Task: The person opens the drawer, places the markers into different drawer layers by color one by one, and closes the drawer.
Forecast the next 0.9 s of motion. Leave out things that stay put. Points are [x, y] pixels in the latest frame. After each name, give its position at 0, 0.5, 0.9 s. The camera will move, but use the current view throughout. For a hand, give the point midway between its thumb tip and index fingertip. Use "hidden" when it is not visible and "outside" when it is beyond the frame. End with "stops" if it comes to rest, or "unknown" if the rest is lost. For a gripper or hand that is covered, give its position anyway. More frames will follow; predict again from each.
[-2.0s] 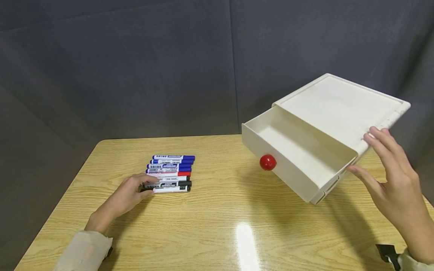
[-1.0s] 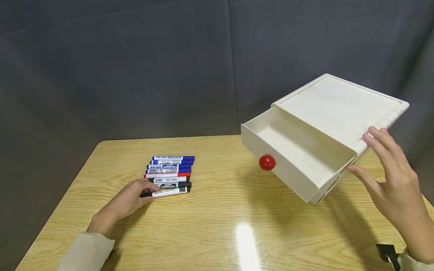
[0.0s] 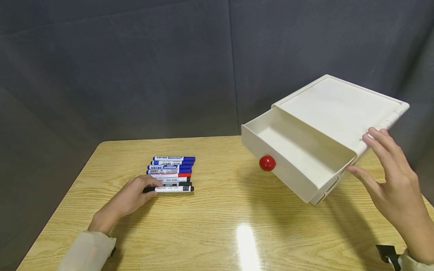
white marker with black cap: [169, 189] [172, 184] [174, 180]
left hand: [164, 186] [167, 182] [168, 177]

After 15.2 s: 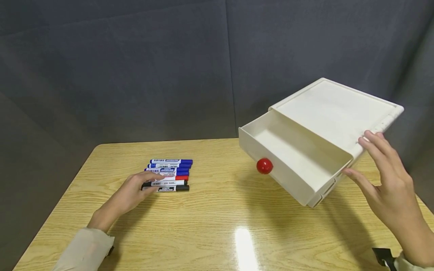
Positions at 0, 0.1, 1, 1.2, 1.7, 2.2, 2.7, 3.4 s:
black-capped marker with bold printed label: [165, 188] [165, 188] [164, 189] [163, 191] [164, 191] [166, 189] [170, 186] [176, 180]
left hand: [165, 180] [165, 181] [162, 188] [161, 189] [160, 189] [161, 188] [164, 183] [170, 177]

